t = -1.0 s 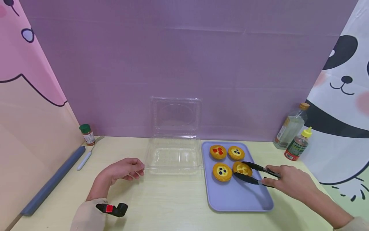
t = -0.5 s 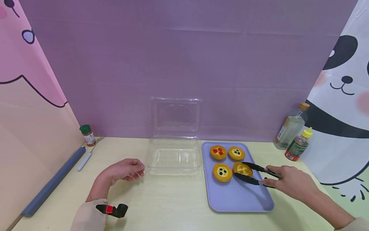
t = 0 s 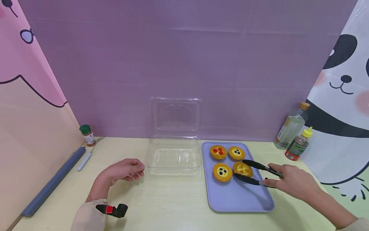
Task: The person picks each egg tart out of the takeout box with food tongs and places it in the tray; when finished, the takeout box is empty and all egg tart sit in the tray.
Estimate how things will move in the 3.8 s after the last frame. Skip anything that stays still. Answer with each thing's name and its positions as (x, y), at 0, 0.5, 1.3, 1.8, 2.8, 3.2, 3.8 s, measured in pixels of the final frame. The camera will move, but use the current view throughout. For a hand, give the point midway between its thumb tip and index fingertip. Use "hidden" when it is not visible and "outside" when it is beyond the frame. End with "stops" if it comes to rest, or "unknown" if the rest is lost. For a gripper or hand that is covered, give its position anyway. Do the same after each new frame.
black and steel food tongs: (269, 176) (272, 174) (290, 172) (298, 181) (298, 184) (298, 186) hidden
right hand: (258, 172) (262, 169) (282, 164) (294, 172) (291, 177) (290, 178) unknown

